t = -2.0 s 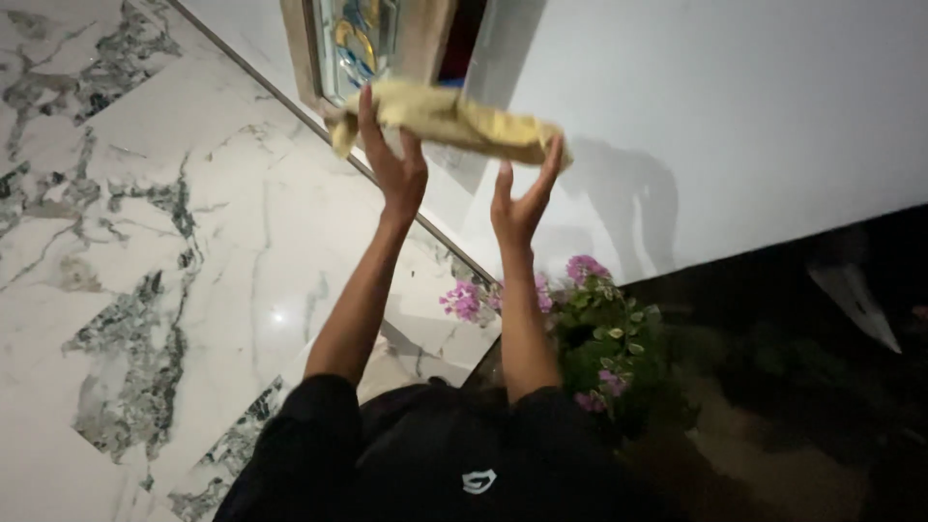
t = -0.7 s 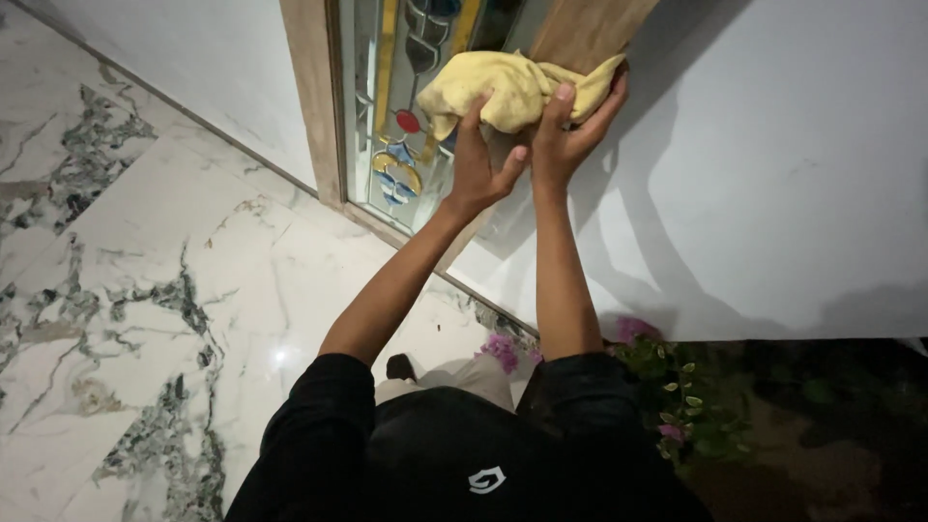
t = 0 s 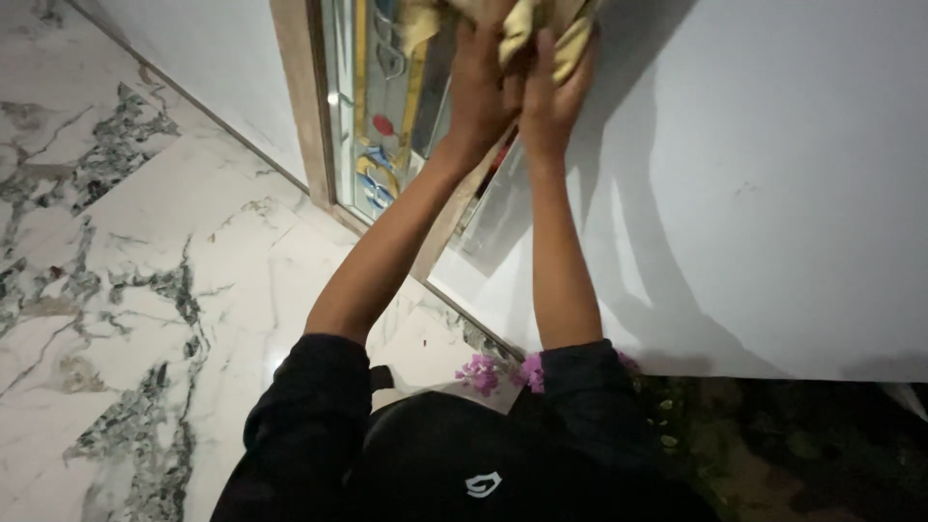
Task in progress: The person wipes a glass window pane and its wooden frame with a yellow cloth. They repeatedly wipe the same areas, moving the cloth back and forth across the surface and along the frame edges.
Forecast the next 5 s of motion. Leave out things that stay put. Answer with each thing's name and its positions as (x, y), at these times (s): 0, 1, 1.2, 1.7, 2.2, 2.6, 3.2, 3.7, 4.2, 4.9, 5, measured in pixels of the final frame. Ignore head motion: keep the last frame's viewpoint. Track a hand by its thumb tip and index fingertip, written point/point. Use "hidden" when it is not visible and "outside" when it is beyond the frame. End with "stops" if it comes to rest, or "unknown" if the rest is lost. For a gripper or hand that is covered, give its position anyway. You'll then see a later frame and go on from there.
yellow cloth: (522, 26) (453, 192) (491, 109) (485, 97) (451, 127) (437, 191) (465, 89) (443, 152) (437, 201) (444, 138) (437, 156)
left hand: (521, 43)/outside (447, 198)/(433, 173) (472, 130)/(455, 93) (480, 122)/(458, 83) (448, 153)/(434, 126) (431, 204)/(419, 189) (479, 115)/(461, 79) (455, 173)/(439, 149) (443, 214)/(433, 195) (453, 160)/(440, 138) (445, 176)/(432, 157)
right hand: (549, 34)/outside (476, 194)/(490, 177) (522, 124)/(544, 95) (500, 110)/(538, 73) (484, 138)/(515, 110) (456, 194)/(471, 181) (497, 102)/(520, 69) (467, 163)/(498, 133) (461, 214)/(468, 199) (460, 154)/(494, 126) (450, 167)/(480, 147)

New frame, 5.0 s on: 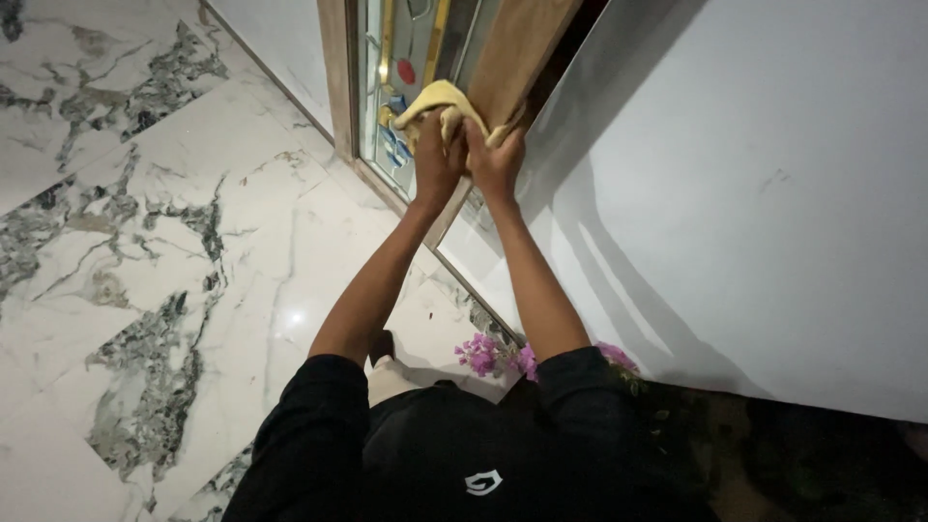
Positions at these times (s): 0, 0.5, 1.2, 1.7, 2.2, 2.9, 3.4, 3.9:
yellow cloth: (455, 110) (437, 169) (487, 23) (437, 140) (432, 160) (400, 116) outside (407, 55)
left hand: (460, 133)/(449, 110) (442, 183)/(437, 161) (497, 61)/(488, 22) (444, 165)/(440, 148) (432, 177)/(431, 160) (389, 112)/(386, 84) unknown
right hand: (467, 124)/(502, 108) (459, 181)/(473, 167) (524, 54)/(575, 28) (456, 164)/(496, 155) (449, 198)/(483, 183) (446, 176)/(457, 145) outside (418, 75)/(444, 61)

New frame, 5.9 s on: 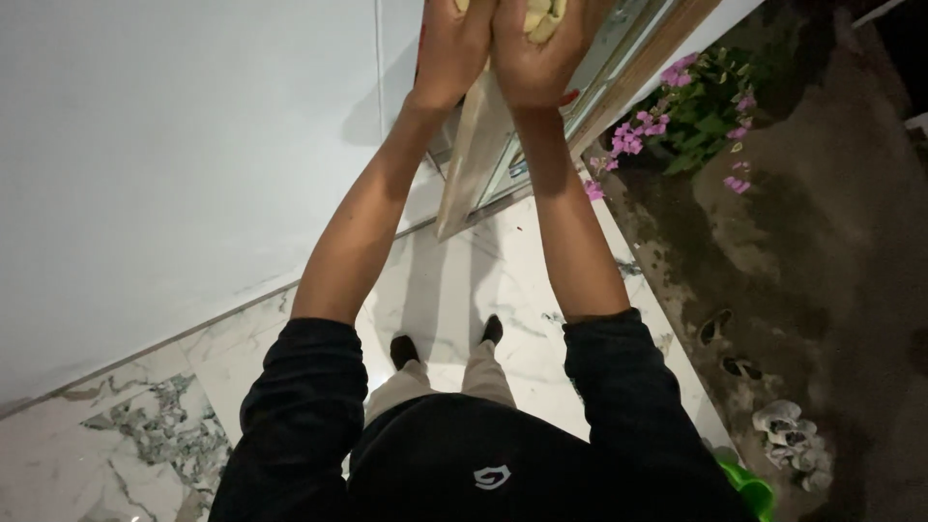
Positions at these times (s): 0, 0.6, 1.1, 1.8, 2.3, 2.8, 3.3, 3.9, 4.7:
yellow cloth: (529, 15) (517, 19) (489, 110) (501, 61) (507, 34) (483, 109) (485, 131) outside outside
left hand: outside outside (457, 101)/(465, 98) (474, 36)/(462, 1) (490, 16)/outside (463, 101)/(467, 95) (477, 124)/(455, 83) outside outside

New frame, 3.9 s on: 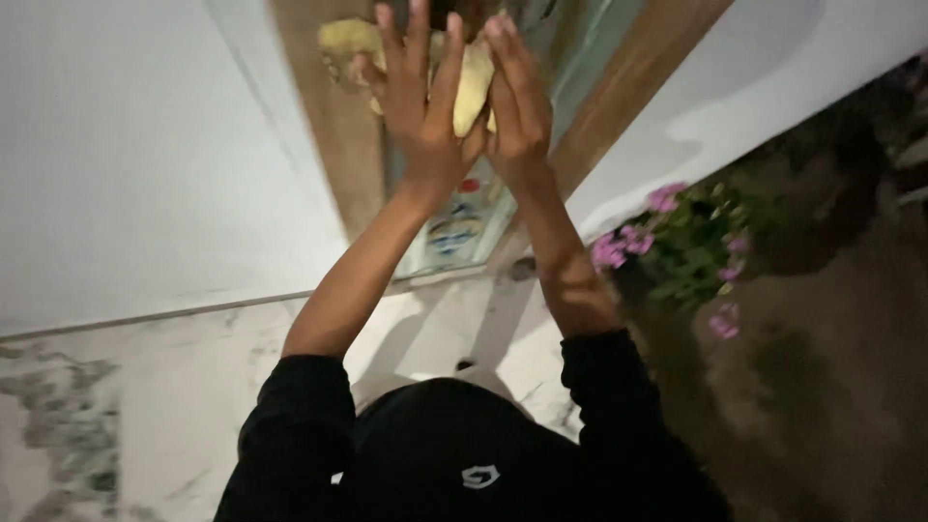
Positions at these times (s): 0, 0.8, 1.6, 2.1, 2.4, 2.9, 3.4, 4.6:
yellow cloth: (442, 73) (556, 81) (392, 89) (599, 55) (601, 65) (531, 60) (384, 95) (512, 113)
left hand: (481, 77)/(459, 21) (548, 100)/(568, 68) (420, 93)/(399, 50) (615, 78)/(623, 30) (621, 88)/(632, 44) (505, 92)/(518, 55) (378, 124)/(369, 89) (509, 138)/(526, 109)
right hand: (483, 74)/(492, 43) (553, 101)/(573, 73) (438, 104)/(451, 92) (623, 89)/(641, 75) (622, 99)/(642, 80) (498, 94)/(518, 84) (373, 129)/(380, 109) (489, 135)/(510, 125)

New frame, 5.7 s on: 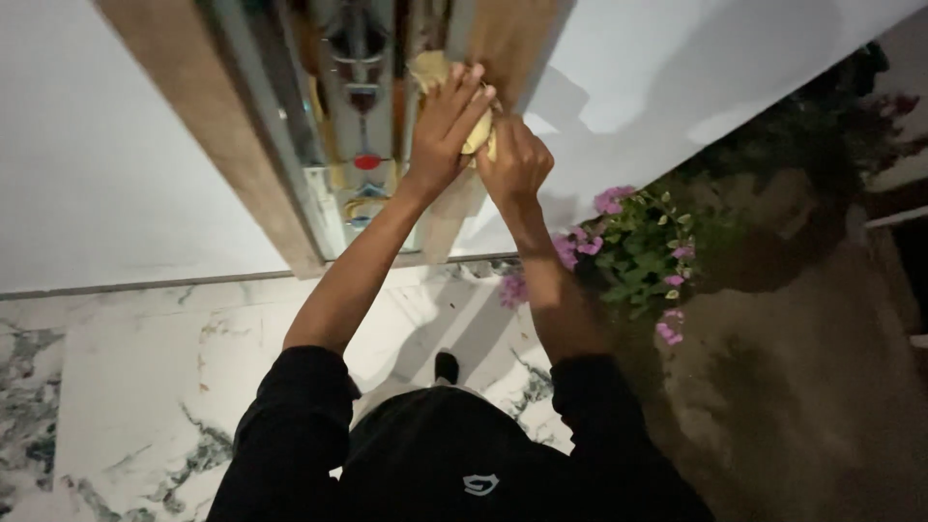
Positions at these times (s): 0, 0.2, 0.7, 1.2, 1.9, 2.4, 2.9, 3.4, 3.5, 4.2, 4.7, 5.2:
yellow cloth: (461, 104) (490, 121) (360, 103) (255, 109) (472, 125) (352, 120) (274, 129) (439, 135) (436, 132) (273, 128) (309, 158) (468, 144)
left hand: (484, 129)/(487, 92) (509, 139)/(519, 109) (365, 137)/(364, 110) (278, 144)/(257, 112) (494, 150)/(503, 117) (336, 145)/(336, 115) (296, 163)/(276, 130) (460, 156)/(463, 123) (460, 158)/(463, 125) (269, 153)/(255, 119) (320, 166)/(308, 135) (474, 159)/(480, 128)
right hand: (485, 134)/(492, 120) (501, 136)/(514, 130) (351, 132)/(369, 113) (276, 148)/(277, 130) (488, 146)/(496, 132) (329, 145)/(342, 134) (298, 166)/(293, 149) (463, 160)/(465, 145) (460, 160)/(464, 150) (264, 156)/(265, 142) (326, 172)/(323, 159) (475, 163)/(477, 146)

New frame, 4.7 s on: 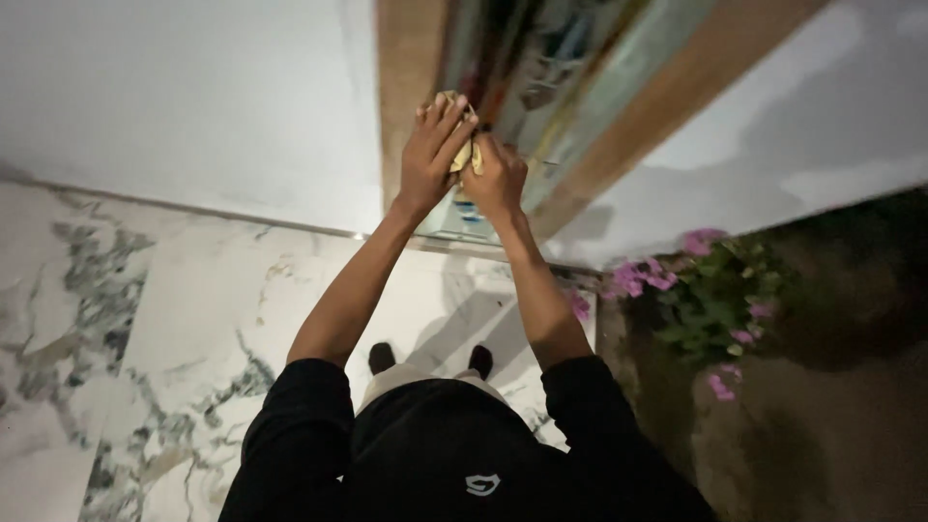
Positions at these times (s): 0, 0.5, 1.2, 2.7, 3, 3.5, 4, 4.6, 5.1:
yellow cloth: (461, 136) (612, 158) (419, 105) (527, 161) (400, 127) (452, 140) (591, 169) (438, 117) (454, 121)
left hand: (468, 146)/(472, 115) (611, 174)/(632, 146) (415, 134)/(409, 98) (512, 167)/(524, 138) (391, 149)/(390, 119) (487, 170)/(493, 132) (604, 202)/(639, 167) (428, 141)/(423, 103) (471, 128)/(473, 88)
right hand: (470, 153)/(473, 141) (612, 177)/(621, 162) (408, 138)/(416, 120) (506, 165)/(516, 150) (380, 154)/(392, 139) (487, 161)/(492, 156) (606, 192)/(620, 184) (420, 134)/(426, 122) (477, 127)/(477, 109)

